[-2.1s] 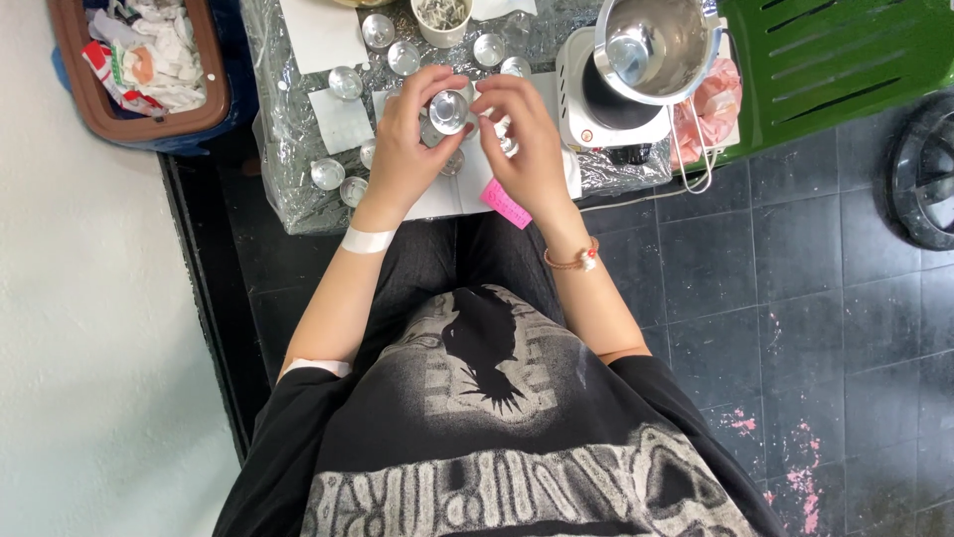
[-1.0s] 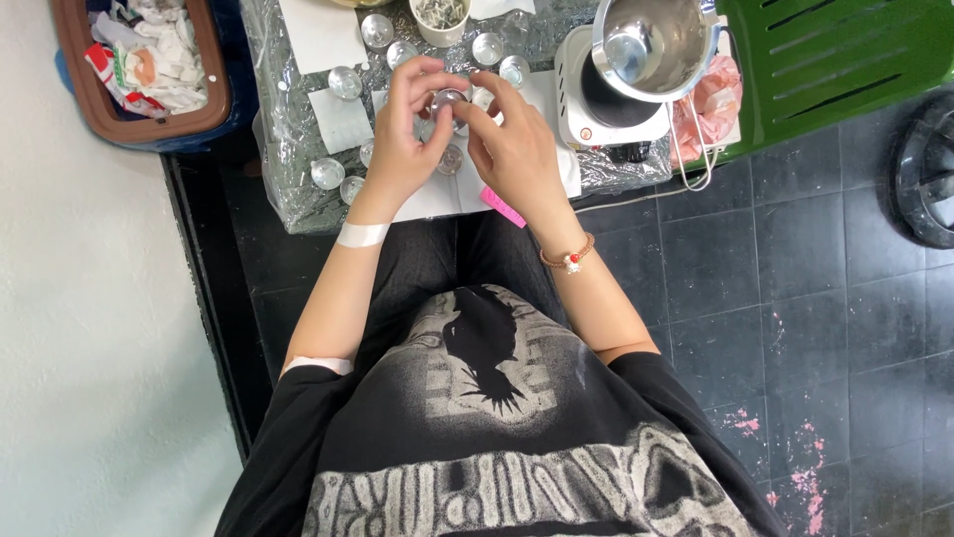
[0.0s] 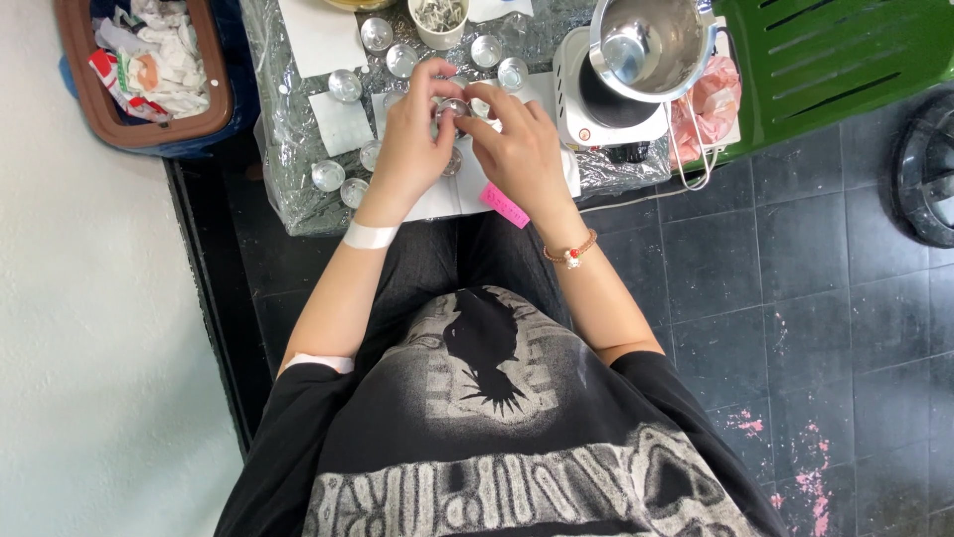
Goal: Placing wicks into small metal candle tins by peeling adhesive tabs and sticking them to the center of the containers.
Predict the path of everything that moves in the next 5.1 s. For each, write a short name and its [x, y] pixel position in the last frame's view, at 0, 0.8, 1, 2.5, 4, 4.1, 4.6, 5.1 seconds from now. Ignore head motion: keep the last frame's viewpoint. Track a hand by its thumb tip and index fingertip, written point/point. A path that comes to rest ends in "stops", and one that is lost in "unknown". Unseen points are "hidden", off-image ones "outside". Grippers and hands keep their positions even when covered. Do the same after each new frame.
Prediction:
small metal candle tin: [449, 110] [455, 95] [457, 96] [439, 92] [448, 99] [450, 99] [458, 104] [510, 147]
left hand: [451, 109]/[451, 68] [454, 103]/[455, 68] [464, 125]/[453, 70] [451, 114]/[422, 60] [454, 123]/[435, 68] [457, 121]/[435, 67] [473, 127]/[437, 71] [510, 172]/[507, 109]
right hand: [479, 138]/[459, 119] [471, 120]/[467, 100] [475, 119]/[469, 100] [456, 94]/[458, 83] [450, 93]/[452, 85] [453, 92]/[453, 84] [481, 117]/[484, 98] [507, 175]/[514, 158]

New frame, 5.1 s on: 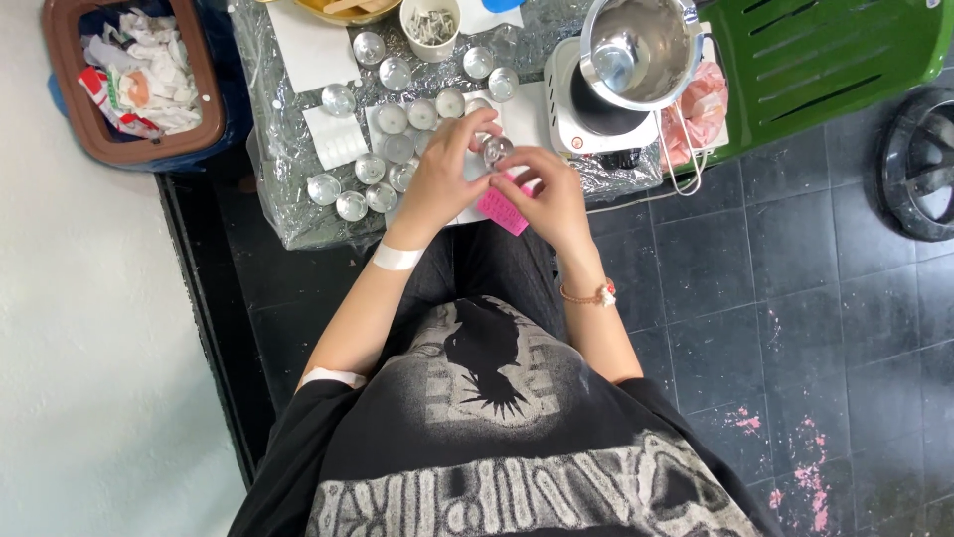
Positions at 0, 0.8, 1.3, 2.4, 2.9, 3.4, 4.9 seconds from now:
small metal candle tin: [498, 152] [526, 153] stops
small metal candle tin: [380, 197] [380, 197] [380, 198] [386, 134] [375, 115] [375, 116] [349, 217]
left hand: [499, 177]/[494, 115] [367, 172]/[363, 157] [407, 204]/[398, 190] [402, 152]/[374, 118] [394, 130]/[354, 81] [391, 134]/[358, 80] [346, 165]/[339, 143]
right hand: [496, 180]/[502, 163] [512, 169]/[519, 162] [498, 169]/[503, 158] [445, 79]/[444, 65] [428, 22]/[423, 19] unknown

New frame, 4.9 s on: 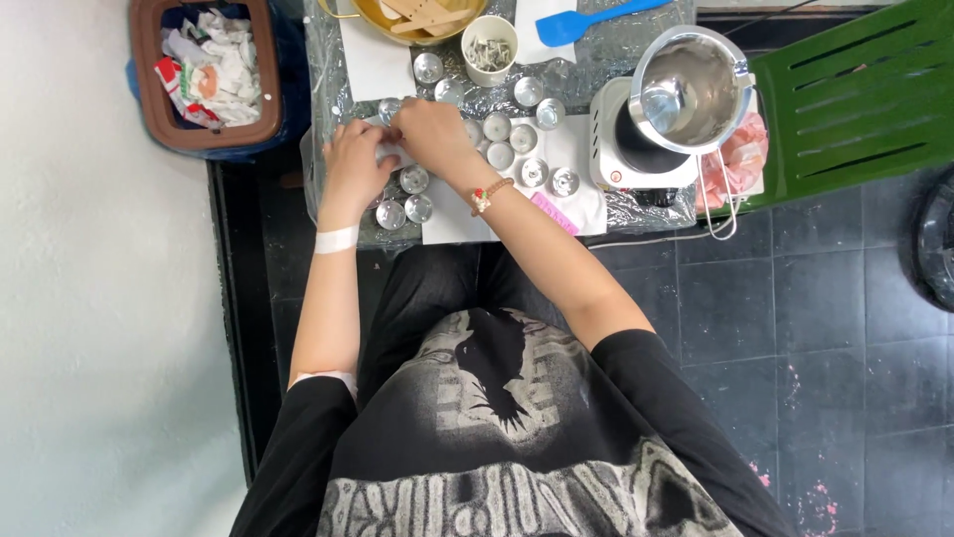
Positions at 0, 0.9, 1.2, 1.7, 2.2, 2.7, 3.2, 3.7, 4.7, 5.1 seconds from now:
small metal candle tin: hidden hidden hidden hidden [511, 202] [503, 174] [503, 173] [508, 172] hidden hidden
left hand: [395, 163]/[391, 141] [395, 156]/[381, 132] [393, 156]/[383, 131] [397, 151]/[384, 130] [509, 226]/[511, 208] [505, 195]/[503, 161] [509, 196]/[508, 153] [510, 194]/[511, 151] [516, 167]/[508, 164] [520, 163]/[513, 155]
right hand: [402, 141]/[399, 139] [401, 142]/[399, 135] [401, 140]/[400, 135] [466, 131]/[468, 124] [548, 179]/[552, 176] [525, 184]/[529, 174] [509, 179]/[514, 170] [511, 176]/[519, 166] [527, 167]/[531, 156] [523, 166]/[521, 161]

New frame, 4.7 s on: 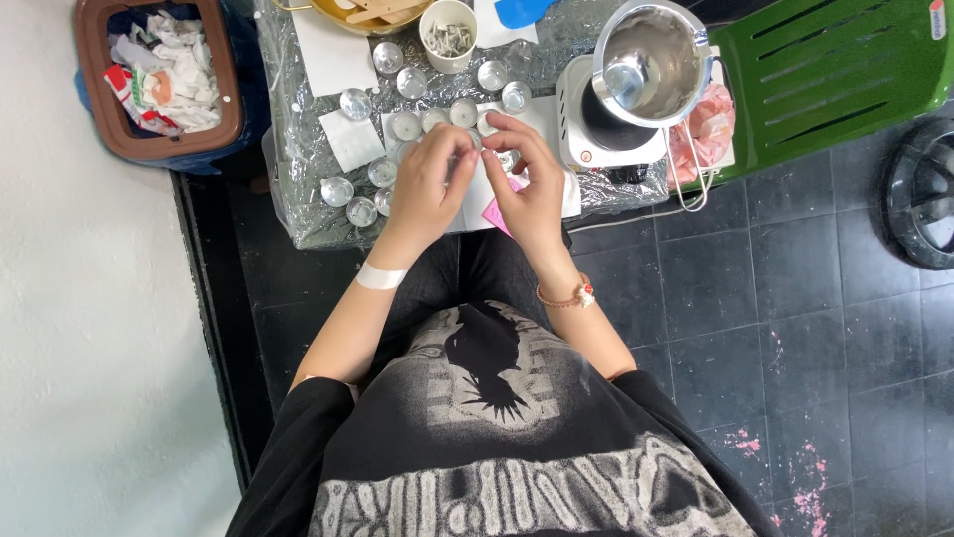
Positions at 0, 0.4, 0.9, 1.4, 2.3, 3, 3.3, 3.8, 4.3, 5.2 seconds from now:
small metal candle tin: [385, 201] [385, 201] [385, 201] [385, 201] [385, 201] [385, 201] [385, 201] [423, 142] [445, 158] [446, 164]
left hand: [475, 155]/[467, 153] [478, 151]/[469, 143] [473, 152]/[467, 144] [471, 155]/[465, 149] [469, 150]/[466, 146] [383, 81]/[374, 88] [379, 82]/[377, 84] [442, 155]/[420, 101] [457, 177]/[443, 119] [445, 160]/[434, 110]
right hand: [486, 155]/[489, 143] [484, 153]/[482, 149] [481, 151]/[479, 149] [477, 152]/[476, 152] [480, 150]/[469, 152] [496, 148]/[509, 150] [508, 138]/[511, 139] [490, 156]/[487, 146] [468, 181]/[448, 157] [466, 185]/[456, 169]

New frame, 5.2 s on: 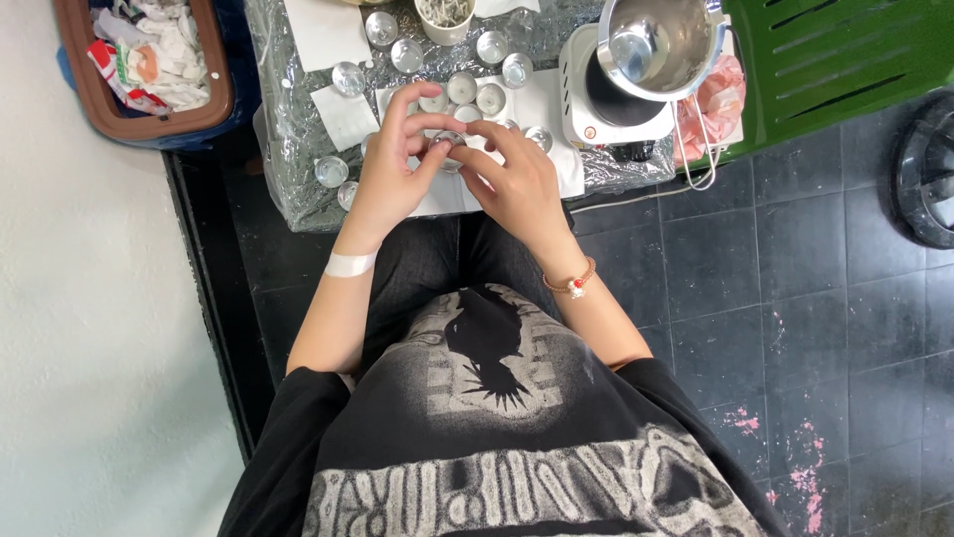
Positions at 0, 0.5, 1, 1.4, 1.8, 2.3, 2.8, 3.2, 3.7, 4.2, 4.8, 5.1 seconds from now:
small metal candle tin: [447, 146] [455, 145] [457, 140] [458, 142] [439, 141] [380, 137] [395, 111] [420, 87] [422, 95] stops
short candle wick with metal base: hidden hidden hidden hidden hidden hidden outside [434, 78] [422, 92] stops
left hand: [446, 142]/[435, 88] [450, 140]/[445, 91] [449, 134]/[450, 104] [459, 162]/[456, 111] [445, 166]/[424, 112] [393, 159]/[347, 113] [409, 135]/[365, 84] [430, 114]/[393, 55] [435, 121]/[398, 64] [436, 119]/[397, 62] [437, 121]/[401, 65] [439, 124]/[411, 70]
right hand: [467, 169]/[457, 151] [468, 170]/[459, 152] [467, 165]/[461, 145] [473, 161]/[474, 136] [472, 161]/[468, 132] [452, 6]/outside outside [444, 79]/[457, 42] [430, 94]/[440, 58] [436, 90]/[451, 65] [431, 96]/[443, 62] [431, 99]/[429, 64]

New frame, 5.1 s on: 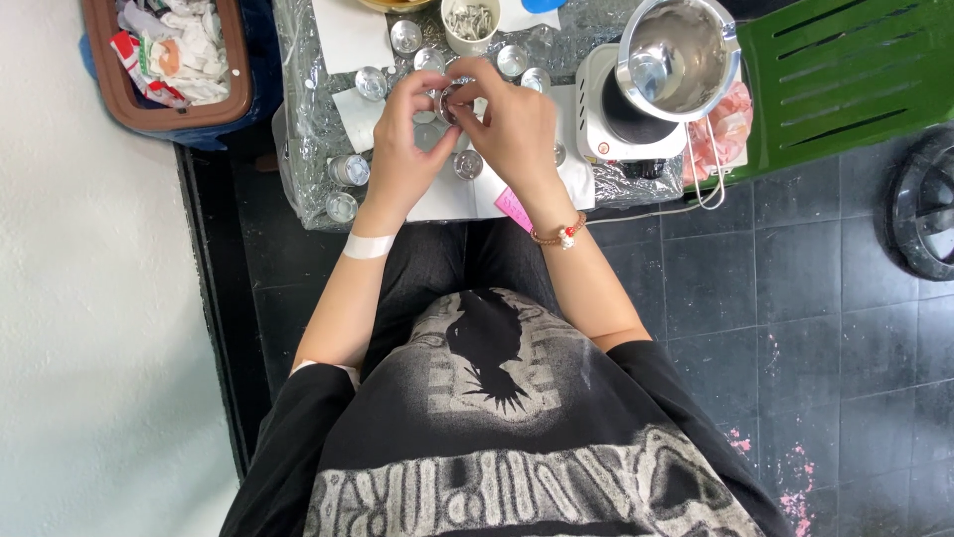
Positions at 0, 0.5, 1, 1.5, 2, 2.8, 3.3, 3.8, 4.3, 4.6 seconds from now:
small metal candle tin: [341, 206] [341, 206] [341, 206] [341, 206] [339, 204] [335, 201] [359, 197] stops
small metal candle tin: [450, 104] [454, 117] [524, 160] [491, 173] [485, 170] [485, 170] [485, 170] [485, 170] hidden hidden
small metal candle tin: [350, 170] [350, 170] [350, 170] [349, 170] [351, 166] [305, 146] [294, 157] [287, 153] [445, 146] [333, 112]
short candle wick with metal base: [449, 104] [454, 117] [524, 160] [491, 173] [485, 170] [485, 170] [485, 170] [485, 170] hidden hidden
left hand: [459, 130]/[437, 76] [462, 141]/[432, 86] [452, 183]/[430, 139] [367, 200]/[351, 174] [363, 185]/[354, 171] [297, 155]/[285, 137] [278, 161]/[270, 134] [283, 156]/[286, 136] [432, 147]/[446, 124] [309, 113]/[336, 100]
right hand: [453, 105]/[456, 71] [477, 124]/[491, 84] [507, 182]/[525, 146] [491, 192]/[495, 167] [493, 186]/[512, 153] [353, 228]/[344, 209] [370, 220]/[368, 207] [431, 223]/[430, 200] [453, 155]/[452, 144] [409, 112]/[405, 104]

